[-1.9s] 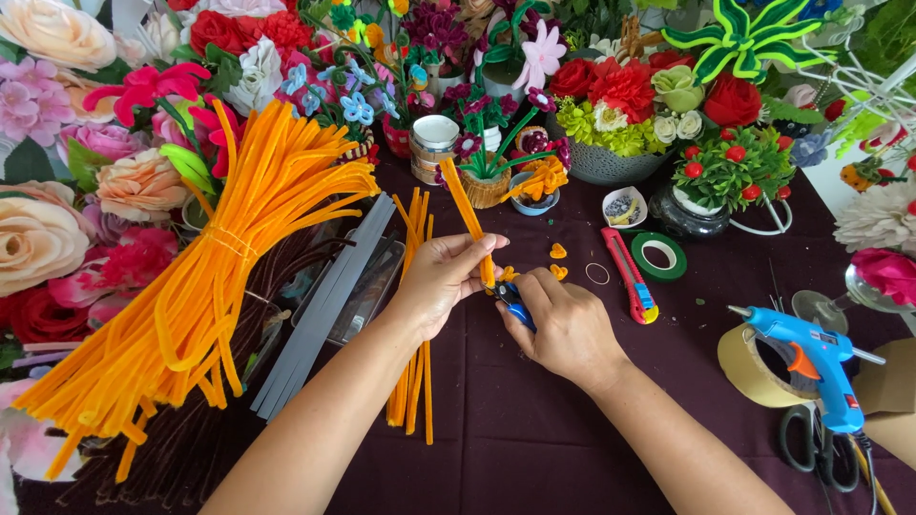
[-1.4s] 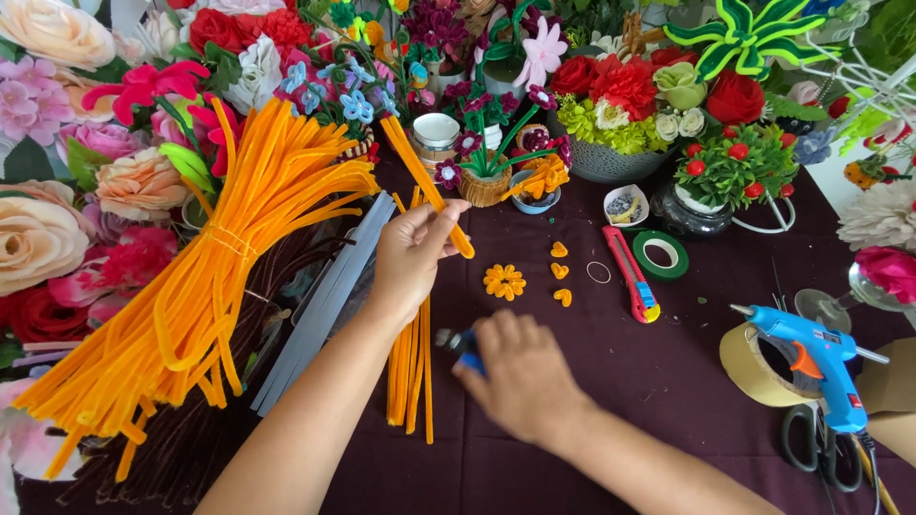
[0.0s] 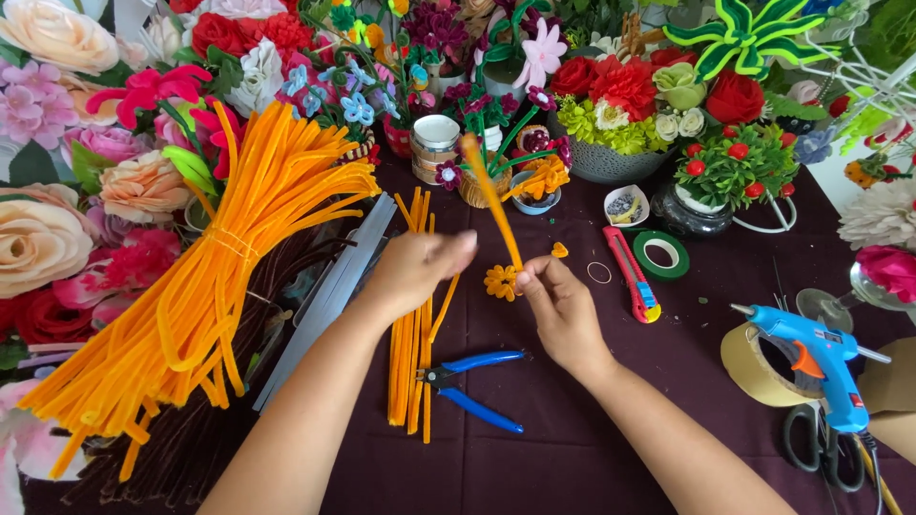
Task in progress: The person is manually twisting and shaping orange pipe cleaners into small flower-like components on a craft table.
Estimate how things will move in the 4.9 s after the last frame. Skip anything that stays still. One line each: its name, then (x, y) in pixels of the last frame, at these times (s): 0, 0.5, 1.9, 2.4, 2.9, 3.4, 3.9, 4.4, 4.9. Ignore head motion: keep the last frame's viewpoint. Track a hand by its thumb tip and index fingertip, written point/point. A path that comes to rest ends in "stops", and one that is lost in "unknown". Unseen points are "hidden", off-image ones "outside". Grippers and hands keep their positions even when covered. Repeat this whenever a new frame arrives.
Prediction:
short orange pipe cleaner: (494, 205) (477, 244) (512, 260) (511, 260) (503, 259) (500, 258) (492, 252) (501, 252) (488, 237)
left hand: (472, 239)/(468, 257) (479, 232)/(468, 221) (512, 257)/(516, 240) (506, 250)/(515, 234) (504, 245)/(508, 231) (502, 240)/(504, 229) (491, 234)/(492, 223) (496, 242)/(490, 215) (495, 245)/(493, 218)
right hand: (520, 274)/(516, 282) (484, 312)/(487, 315) (509, 280)/(512, 279) (506, 283)/(509, 279) (507, 276)/(508, 278) (509, 280)/(509, 283) (516, 272)/(510, 268) (515, 276)/(505, 279) (480, 334)/(490, 294)

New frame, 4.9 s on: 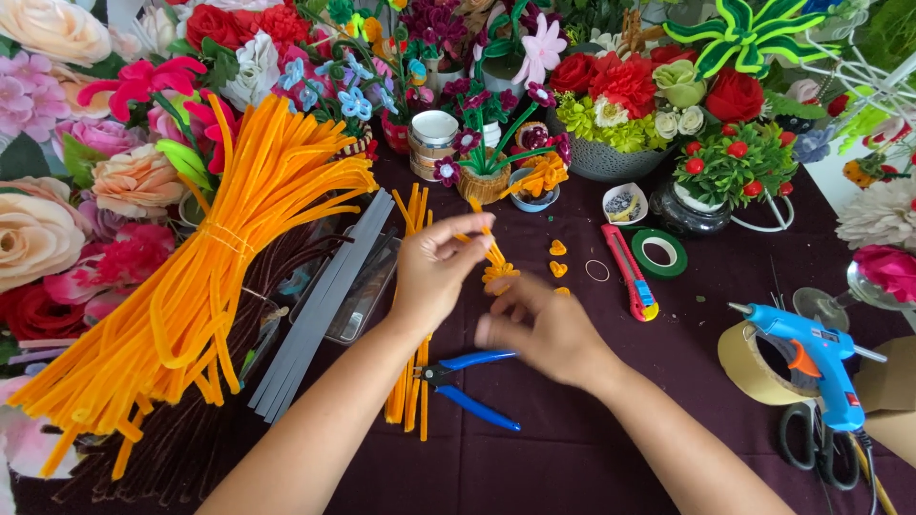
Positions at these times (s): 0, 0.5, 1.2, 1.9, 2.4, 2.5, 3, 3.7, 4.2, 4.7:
blue-handled wire cutters: (457, 382) (453, 367) (510, 288) (509, 295) (446, 374) stops
short orange pipe cleaner: (487, 235) (454, 209) (462, 238) (465, 240) (459, 245) (459, 262) (489, 281) (472, 319) stops
short orange pipe cleaner: hidden (445, 290) (445, 290) (445, 290) (445, 290) (445, 290) (448, 286) (450, 282) (457, 259) (494, 283)
left hand: (494, 243)/(492, 215) (454, 218)/(450, 191) (481, 227)/(474, 207) (483, 240)/(481, 217) (474, 242)/(476, 226) (478, 260)/(482, 246) (510, 273)/(511, 255) (468, 265)/(465, 257) (460, 263)/(457, 262) (497, 271)/(503, 270)
right hand: (478, 332)/(489, 292) (476, 397)/(471, 344) (506, 309)/(501, 253) (504, 311)/(505, 270) (435, 416)/(451, 342) (455, 368)/(470, 346) (492, 298)/(488, 309) (491, 341)/(501, 331) (504, 298)/(499, 287) (502, 296)/(487, 295)

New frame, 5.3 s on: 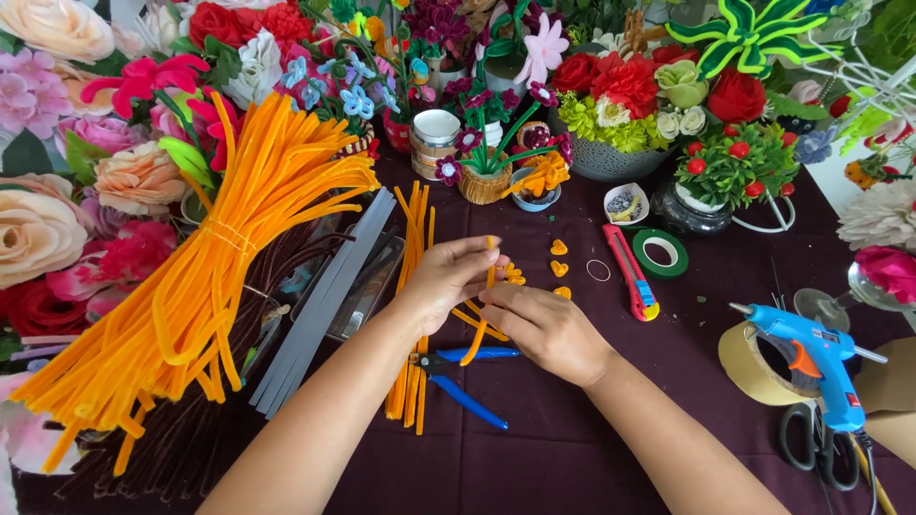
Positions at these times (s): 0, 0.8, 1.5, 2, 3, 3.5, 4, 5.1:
blue-handled wire cutters: (452, 373) (452, 373) (452, 373) (452, 373) (485, 334) (502, 296) (500, 299) (458, 392)
short orange pipe cleaner: (487, 298) (507, 259) (500, 264) (496, 262) (446, 227) (456, 240) (465, 249) (463, 240)
left hand: (499, 256)/(500, 241) (510, 247)/(516, 231) (503, 246)/(506, 230) (500, 241)/(502, 225) (438, 206)/(445, 199) (448, 208)/(453, 198) (467, 221)/(470, 215) (461, 211)/(467, 205)
right hand: (494, 312)/(481, 310) (509, 273)/(509, 277) (501, 274)/(505, 277) (502, 277)/(502, 283) (488, 362)/(485, 318) (504, 320)/(502, 269) (502, 319)/(503, 273) (481, 304)/(483, 295)

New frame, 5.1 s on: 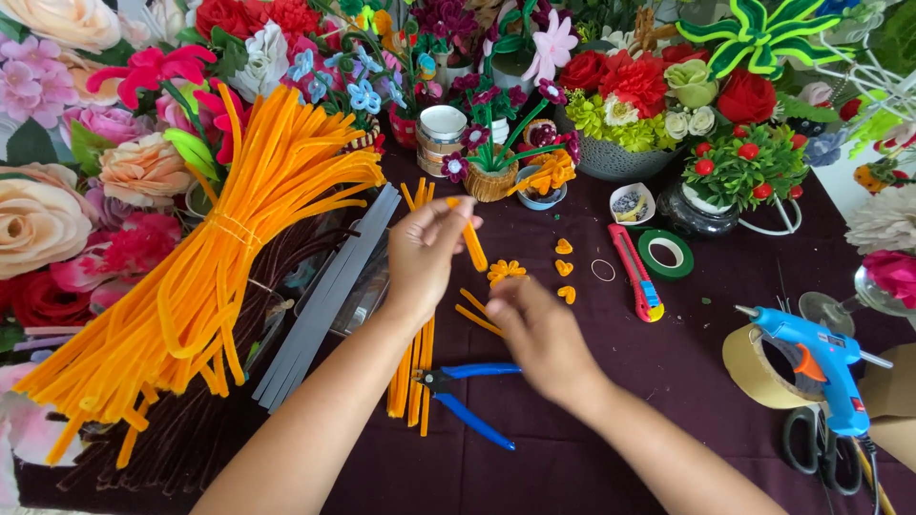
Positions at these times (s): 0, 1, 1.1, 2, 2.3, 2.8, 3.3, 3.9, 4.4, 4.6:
short orange pipe cleaner: (471, 237) (509, 254) (508, 251) (514, 286) (518, 278) (519, 279) (509, 252) (516, 278) (519, 268) (519, 263)
left hand: (469, 208)/(475, 202) (518, 257)/(518, 246) (514, 251)/(518, 244) (519, 289)/(528, 277) (516, 285)/(528, 281) (518, 286)/(527, 280) (500, 239)/(493, 217) (518, 261)/(513, 235) (519, 259)/(521, 246) (522, 261)/(526, 243)
right hand: (487, 302)/(489, 293) (498, 284)/(502, 279) (522, 267)/(519, 262) (524, 265)/(524, 261) (521, 271)/(522, 264) (531, 261)/(529, 261) (537, 269)/(538, 266) (520, 286)/(516, 280) (515, 276)/(512, 279) (513, 274)/(514, 275)

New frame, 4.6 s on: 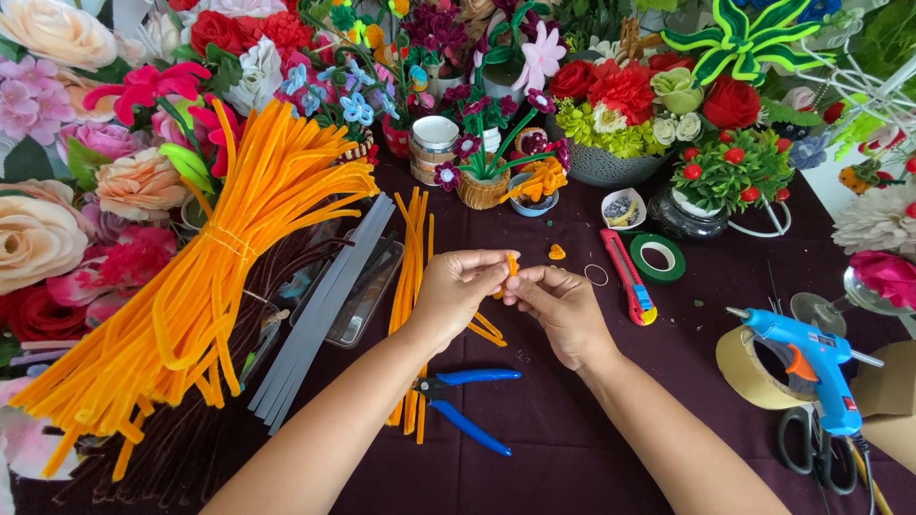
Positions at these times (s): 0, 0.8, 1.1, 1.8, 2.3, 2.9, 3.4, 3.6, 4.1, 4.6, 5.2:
short orange pipe cleaner: (511, 269) (506, 275) (505, 275) (517, 268) (520, 273) (524, 263) (511, 267) (504, 283) (486, 283) (491, 285) (496, 286)
left hand: (513, 267)/(518, 250) (516, 266)/(519, 254) (516, 264)/(520, 257) (519, 273)/(523, 271) (519, 281)/(526, 282) (521, 279)/(528, 268) (507, 284)/(512, 276) (497, 300)/(502, 288) (482, 282)/(488, 279) (490, 286)/(494, 279) (490, 282)/(497, 279)
right hand: (505, 281)/(506, 281) (501, 283)/(504, 283) (502, 282)/(496, 293) (523, 268)/(526, 257) (524, 267)/(521, 272) (520, 269)/(516, 261) (506, 273)/(505, 267) (503, 289)/(505, 281) (495, 298)/(494, 293) (496, 301)/(488, 298) (498, 300)/(494, 300)

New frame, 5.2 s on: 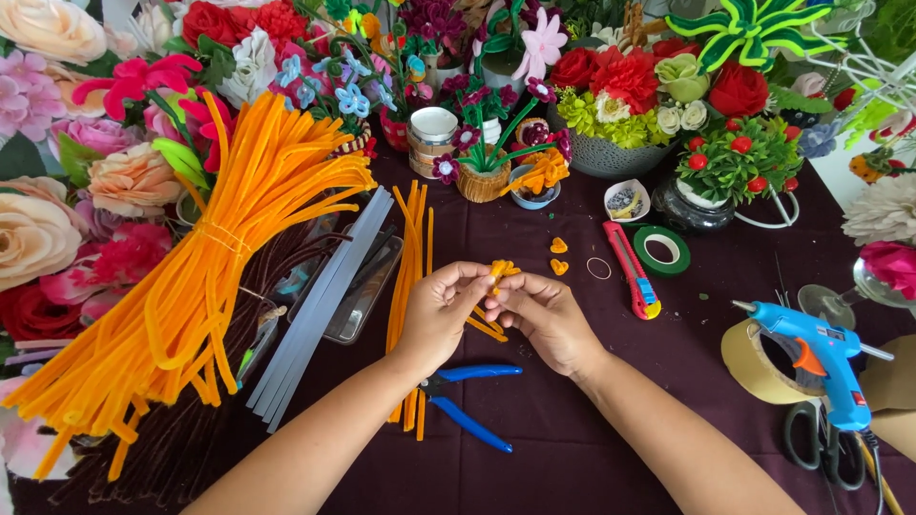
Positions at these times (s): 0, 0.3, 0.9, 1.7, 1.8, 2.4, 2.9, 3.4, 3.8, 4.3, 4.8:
left hand: (489, 276)/(496, 273) (493, 279)/(497, 267) (502, 291)/(493, 256) (487, 274)/(488, 251) (496, 283)/(499, 268) (490, 280)/(495, 271) (494, 295)/(501, 284) (493, 298)/(500, 287) (494, 302)/(501, 286) (492, 298)/(498, 285) (480, 287)/(487, 277)
right hand: (498, 294)/(494, 294) (494, 298)/(495, 296) (497, 295)/(500, 289) (510, 278)/(502, 288) (512, 277)/(503, 288) (520, 276)/(522, 271) (512, 281)/(504, 279) (515, 280)/(504, 280) (509, 276)/(509, 280) (508, 279)/(510, 279) (531, 264)/(523, 248)

